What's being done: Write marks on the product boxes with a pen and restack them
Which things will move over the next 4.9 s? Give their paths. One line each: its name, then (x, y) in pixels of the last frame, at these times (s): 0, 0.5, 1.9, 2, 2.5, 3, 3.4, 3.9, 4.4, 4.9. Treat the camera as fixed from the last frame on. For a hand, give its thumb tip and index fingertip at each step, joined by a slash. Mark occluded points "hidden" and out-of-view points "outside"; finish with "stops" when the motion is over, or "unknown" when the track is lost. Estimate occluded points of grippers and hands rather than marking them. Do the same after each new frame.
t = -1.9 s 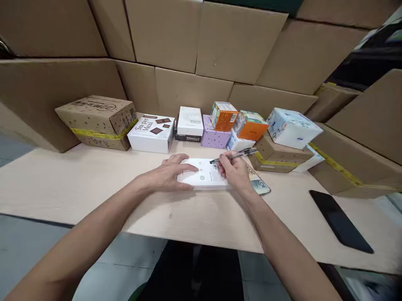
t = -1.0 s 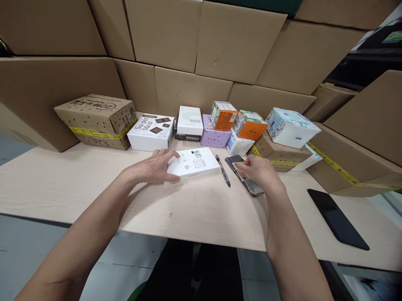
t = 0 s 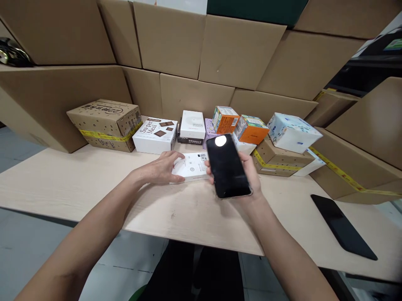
larger flat white box: (195, 166) (195, 166) (195, 166) (195, 166) (194, 170) (147, 134) (104, 102) (97, 105) stops
black pen: (225, 175) (225, 175) (225, 175) (225, 175) (225, 175) (225, 175) (225, 175) (225, 175) (225, 175) (241, 169)
smartphone in patterned case: (227, 166) (217, 176) (241, 171) (243, 177) (249, 182) stops
white Super Meal box: (156, 135) (156, 135) (156, 135) (156, 135) (156, 135) (156, 135) (156, 135) (156, 134) (165, 171) (208, 169)
left hand: (183, 180)/(184, 159) (184, 179)/(185, 160) (182, 184)/(186, 161) (180, 185)/(186, 161) (174, 180)/(179, 162) unknown
right hand: (236, 151)/(214, 153) (221, 161)/(198, 164) (237, 163)/(239, 158) (236, 170)/(240, 166) (236, 172)/(242, 173) (233, 163)/(234, 167) (231, 166)/(231, 170) (230, 164)/(230, 169) (225, 176)/(227, 175) (236, 163)/(236, 163)

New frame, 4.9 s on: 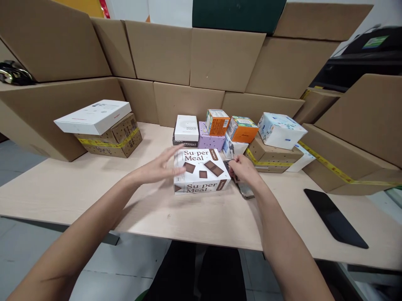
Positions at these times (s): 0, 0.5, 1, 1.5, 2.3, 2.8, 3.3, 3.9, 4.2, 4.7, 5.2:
black pen: (231, 167) (227, 157) (234, 152) (239, 150) (234, 154) (232, 154) (236, 154) (227, 154) (227, 154) (253, 146) (239, 166)
white Super Meal box: (201, 170) (200, 166) (200, 157) (202, 153) (199, 165) (200, 172) (206, 174) (203, 173) (203, 173) (204, 174) (199, 171)
left hand: (184, 171)/(184, 148) (182, 160)/(186, 155) (185, 166)/(174, 137) (183, 167)/(172, 137) (171, 160)/(174, 151) (179, 168)/(186, 170) (202, 195)/(204, 179) (202, 194)/(208, 181) (202, 193)/(207, 181) (197, 192)/(203, 181) (187, 187)/(193, 179)
right hand: (229, 163)/(229, 163) (216, 159)/(216, 164) (218, 156)/(220, 150) (233, 144)/(228, 153) (224, 152)/(223, 157) (228, 153)/(229, 163) (226, 148)/(220, 152) (215, 156)/(215, 160) (215, 156)/(215, 161) (240, 143)/(239, 149) (224, 179)/(227, 181)

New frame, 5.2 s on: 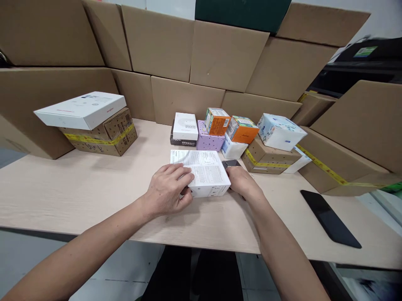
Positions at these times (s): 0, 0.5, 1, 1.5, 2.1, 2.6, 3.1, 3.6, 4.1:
black pen: (245, 167) (230, 187) stops
smartphone in patterned case: (234, 167) (238, 179) (251, 162) (215, 175) (215, 176) (218, 177) (249, 164) (243, 179) (243, 176)
white Super Meal box: (200, 172) (200, 172) (200, 172) (200, 172) (200, 172) (200, 172) (195, 169) (144, 160) (141, 138)
left hand: (186, 189)/(193, 179) (187, 187)/(193, 178) (189, 186)/(195, 178) (193, 186)/(190, 186) (192, 186)/(191, 184) (193, 185)/(190, 184) (195, 185)/(196, 173) (164, 168)/(155, 167) (162, 143)/(157, 135)
right hand: (224, 180)/(227, 182) (229, 176)/(236, 172) (244, 154)/(242, 149) (220, 160)/(197, 163) (220, 161)/(195, 165) (220, 159)/(192, 163) (240, 155)/(239, 152) (230, 172)/(234, 170) (229, 171)/(234, 169)

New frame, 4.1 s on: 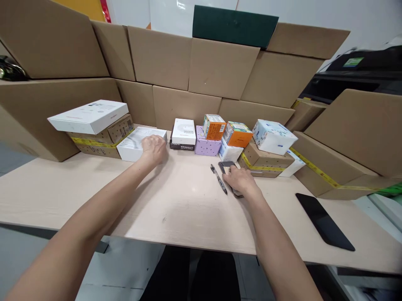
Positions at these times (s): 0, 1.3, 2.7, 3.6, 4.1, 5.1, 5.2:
black pen: (219, 179) hidden hidden hidden (238, 160) (219, 166) (219, 166)
white power bank box: (183, 130) (192, 171) (197, 166) (198, 176) (196, 182) stops
left hand: (162, 147)/(158, 140) (166, 165)/(171, 162) (165, 161)/(172, 161) (184, 190)/(185, 164) (181, 201)/(187, 170) (187, 199)/(192, 179) (187, 199)/(192, 179)
right hand: (226, 174)/(231, 173) (213, 171)/(216, 178) (229, 169)/(225, 162) (222, 177)/(224, 177) (230, 162)/(232, 164) (204, 170)/(205, 174) (204, 171)/(205, 174)

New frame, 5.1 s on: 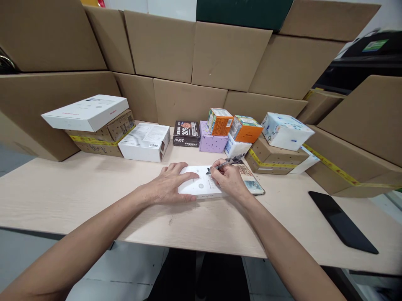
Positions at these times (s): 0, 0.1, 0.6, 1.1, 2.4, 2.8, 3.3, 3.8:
black pen: (229, 163) (229, 163) (237, 159) (223, 174) (224, 178) stops
smartphone in patterned case: (248, 179) (248, 179) (248, 179) (248, 179) (232, 161) (213, 174) (212, 175) (210, 177)
white power bank box: (202, 181) (202, 181) (203, 180) (187, 161) (194, 167) (186, 169) stops
left hand: (194, 199)/(198, 178) (194, 199)/(199, 178) (192, 196)/(197, 176) (184, 176)/(176, 161) (185, 182)/(183, 164) stops
right hand: (211, 168)/(213, 171) (211, 168)/(213, 172) (221, 158)/(221, 163) (220, 182)/(232, 189) (241, 148)/(217, 153) (220, 160)/(197, 165) (217, 163)/(196, 165) (216, 164)/(194, 168)

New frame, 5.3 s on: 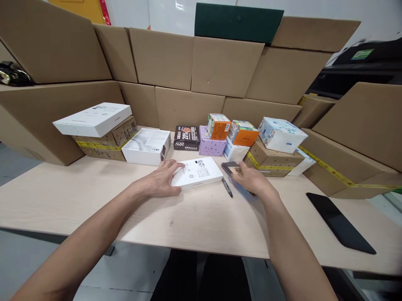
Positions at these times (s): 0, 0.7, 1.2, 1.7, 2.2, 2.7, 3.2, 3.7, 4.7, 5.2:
smartphone in patterned case: (239, 176) (251, 182) stops
white power bank box: (197, 171) (138, 134) stops
dark brown 20% snack box: (187, 137) (187, 137) (187, 137) (189, 139) (189, 166) (187, 169) (191, 167) (194, 168) stops
left hand: (178, 191)/(185, 168) (149, 144)/(138, 134) (185, 152)/(189, 149) (187, 144)/(187, 146) (193, 183)/(190, 179) (177, 182)/(170, 169) (169, 169)/(174, 162) (174, 158)/(174, 151) (169, 153)/(175, 162) (171, 156)/(174, 155)
right hand: (233, 174)/(237, 167) (232, 178)/(237, 175) (233, 178)/(237, 174) (234, 177)/(237, 173) (233, 178)/(237, 174) (221, 162)/(216, 158) (213, 158)/(212, 150) (213, 164)/(208, 160) (223, 156)/(215, 151) (222, 157)/(217, 160)

